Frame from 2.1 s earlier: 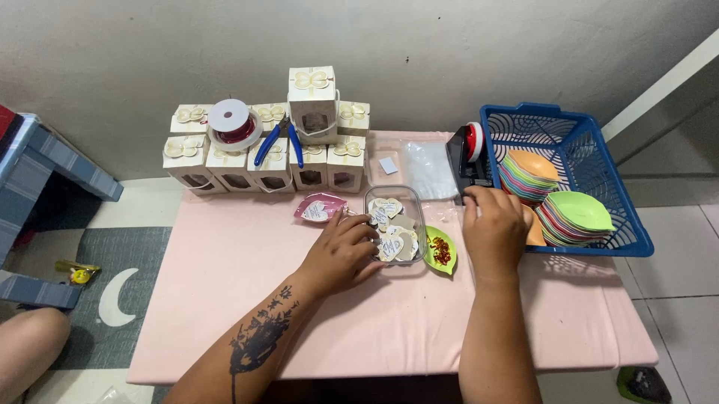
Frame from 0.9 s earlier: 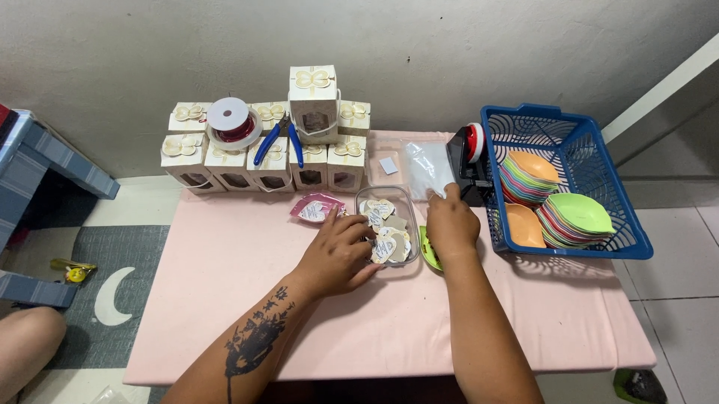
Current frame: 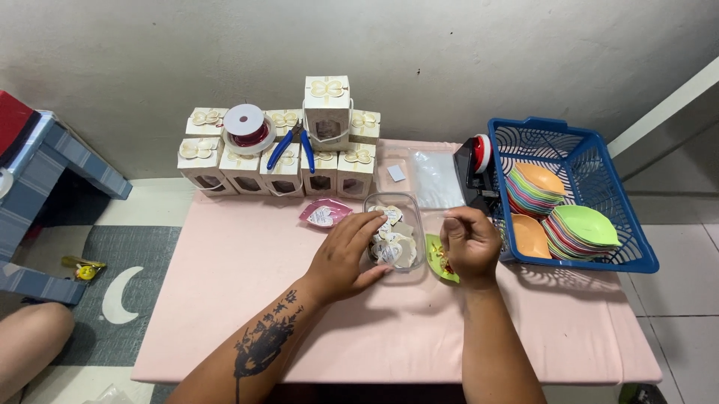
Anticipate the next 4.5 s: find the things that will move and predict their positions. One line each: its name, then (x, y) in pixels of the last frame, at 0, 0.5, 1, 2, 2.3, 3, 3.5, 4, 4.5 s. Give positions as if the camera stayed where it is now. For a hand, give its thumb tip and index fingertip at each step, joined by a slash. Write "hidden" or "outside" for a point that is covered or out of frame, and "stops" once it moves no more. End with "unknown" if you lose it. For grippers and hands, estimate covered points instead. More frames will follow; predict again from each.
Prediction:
clear plastic bag: (421, 233) (401, 236) (373, 215) (369, 227) (366, 225) (364, 225) (362, 212) (378, 224) (374, 224)
left hand: (392, 267)/(386, 219) (383, 267)/(384, 267) (371, 237)/(373, 233) (367, 222)/(366, 235) (370, 223)/(367, 236) (382, 244)/(379, 240) (346, 224)/(363, 201) (356, 222)/(354, 219) (358, 219)/(356, 221)
right hand: (448, 217)/(443, 218) (424, 218)/(424, 216) (425, 235)/(429, 183) (396, 243)/(391, 231) (391, 245)/(383, 230) (385, 259)/(381, 221) (403, 235)/(390, 235) (403, 223)/(402, 224) (404, 225)/(401, 218)

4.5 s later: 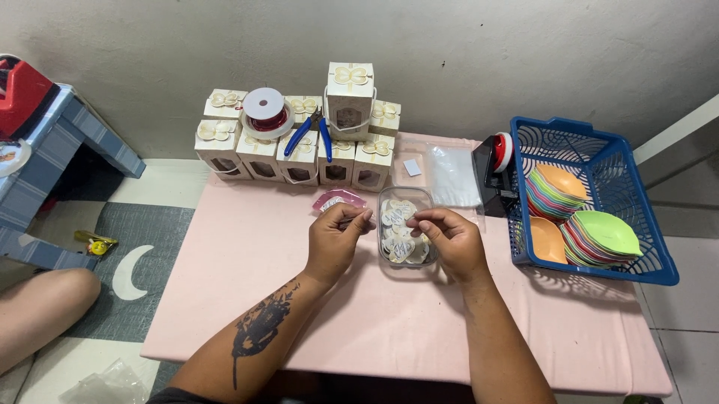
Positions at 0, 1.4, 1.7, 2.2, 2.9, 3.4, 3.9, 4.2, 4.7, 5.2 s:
clear plastic bag: (389, 218) (384, 221) (384, 220) (384, 219) (372, 208) (368, 210) (367, 206) (366, 209) (361, 213) (352, 211)
left hand: (372, 212)/(370, 214) (364, 211)/(376, 208) (370, 213)/(379, 210) (362, 212)/(371, 209) (358, 241)/(367, 183) (352, 204)/(356, 206) (337, 229)/(367, 179) (358, 221)/(379, 192) (356, 223)/(363, 187) (374, 226)/(378, 197)
right hand: (419, 222)/(416, 214) (416, 241)/(403, 221) (413, 236)/(395, 221) (420, 247)/(398, 214) (392, 265)/(375, 226) (383, 260)/(368, 230) (384, 254)/(369, 228) (364, 266)/(357, 227) stops

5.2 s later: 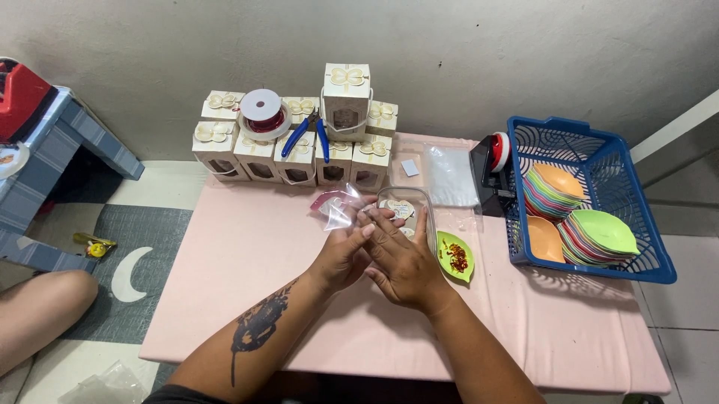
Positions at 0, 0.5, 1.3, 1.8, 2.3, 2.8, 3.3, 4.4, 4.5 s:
clear plastic bag: (349, 211) (356, 219) (355, 222) (357, 223) (358, 225) (359, 225) (343, 219) (401, 215) (403, 217)
orange leaf-shaped dish: (544, 239) (544, 239) (532, 222) (533, 220) (535, 228) (554, 214) (435, 210) (411, 222) (409, 227)
left hand: (371, 226)/(375, 197) (361, 216)/(360, 193) (366, 222)/(366, 197) (370, 225)/(370, 202) (370, 226)/(372, 202) (368, 228)/(373, 203) (357, 219)/(349, 187) (393, 224)/(388, 197) (396, 233)/(389, 203)
right hand: (362, 270)/(352, 232) (412, 253)/(402, 242) (531, 227)/(534, 210) (534, 224)/(530, 218) (543, 218)/(541, 212) (584, 201)/(592, 183) (463, 210)/(460, 216) (436, 218)/(438, 220) (431, 220)/(431, 224)

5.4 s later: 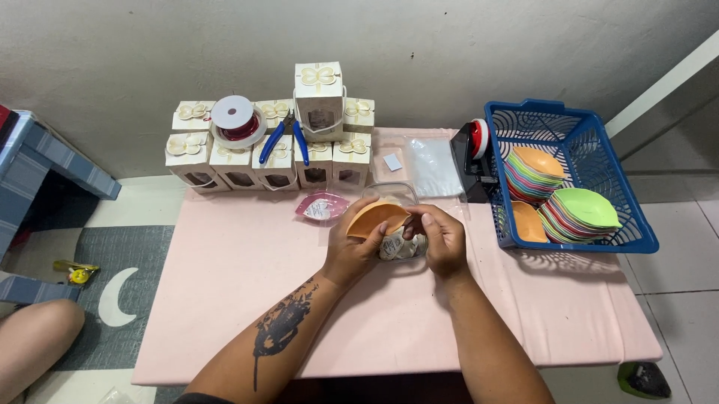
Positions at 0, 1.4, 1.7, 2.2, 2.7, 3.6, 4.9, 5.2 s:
orange leaf-shaped dish: (376, 220) (384, 222) (384, 224) (371, 221) (361, 215) (362, 217) (372, 224) (374, 223)
white heart-shaped paper tag: hidden hidden hidden hidden hidden (400, 239) (418, 207) (411, 212)
left hand: (387, 224)/(375, 195) (358, 214)/(371, 191) (359, 213)/(373, 190) (358, 209)/(368, 188) (345, 208)/(353, 187) (346, 209)/(355, 187) (358, 214)/(366, 191) (361, 215)/(368, 191)
right hand: (427, 213)/(406, 211) (413, 211)/(415, 200) (426, 205)/(421, 202) (437, 204)/(421, 195) (394, 245)/(391, 233) (404, 228)/(407, 224) (434, 202)/(436, 195) (426, 206)/(430, 203)

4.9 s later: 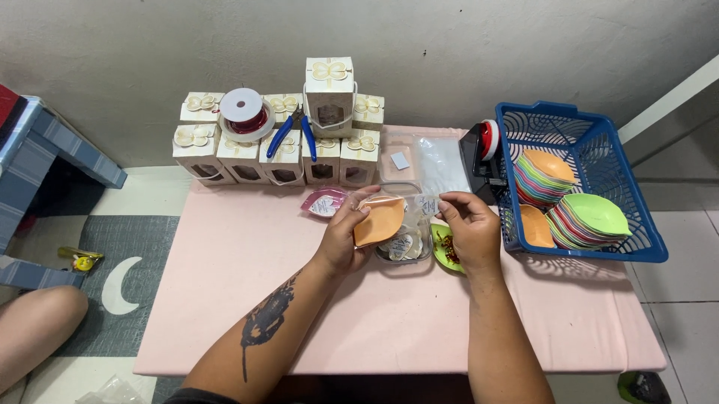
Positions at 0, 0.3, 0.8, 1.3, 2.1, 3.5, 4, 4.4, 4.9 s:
clear plastic bag: (392, 217) (393, 217) (392, 219) (391, 221) (397, 222) (402, 219) (390, 227) (393, 241) (392, 243)
orange leaf-shaped dish: (379, 221) (381, 220) (379, 221) (384, 222) (392, 224) (384, 219) (380, 234) (380, 248) (381, 251)
white heart-shaped paper tag: (426, 205) (419, 210) (400, 215) (381, 226) (387, 229) (381, 234) hidden hidden hidden
left hand: (364, 211)/(373, 187) (367, 211)/(375, 187) (368, 211)/(377, 188) (371, 213)/(381, 188) (375, 209)/(386, 190) (398, 237)/(381, 201) (380, 208)/(402, 220) (388, 220)/(407, 245) (391, 224)/(409, 247)
right hand: (443, 201)/(445, 194) (434, 205)/(438, 201) (432, 208)/(425, 208) (418, 217)/(415, 207) (429, 210)/(417, 204) (457, 207)/(438, 194) (428, 245)/(439, 192) (413, 248)/(420, 218) (412, 225)/(421, 234)

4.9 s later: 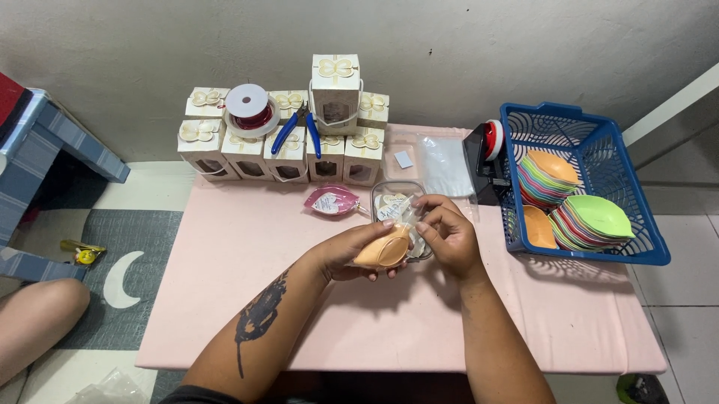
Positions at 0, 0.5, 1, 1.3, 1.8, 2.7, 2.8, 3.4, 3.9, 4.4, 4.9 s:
clear plastic bag: (394, 241) (396, 243) (392, 251) (394, 250) (395, 251) (411, 242) (411, 243) (409, 234) stops
orange leaf-shaped dish: (383, 249) (382, 252) (387, 256) (388, 255) (388, 254) (395, 248) (395, 247) (397, 232) (396, 231) (391, 230) hidden
left hand: (394, 222)/(411, 245) (397, 226)/(409, 244) (403, 231)/(418, 248) (403, 239)/(419, 248) (406, 259)/(417, 246) (409, 256)/(419, 230) (405, 256)/(413, 227) (396, 240)/(400, 211) (392, 235)/(403, 212) (386, 236)/(395, 210) (389, 231)/(398, 215)
right hand: (414, 223)/(424, 233) (406, 246)/(415, 226) (408, 230)/(416, 237) (407, 233)/(418, 237) (403, 238)/(414, 239) (410, 238)/(433, 209) (408, 237)/(434, 204) (413, 230)/(425, 197) (409, 230)/(408, 212) (431, 222)/(418, 214) (418, 225)/(414, 218)

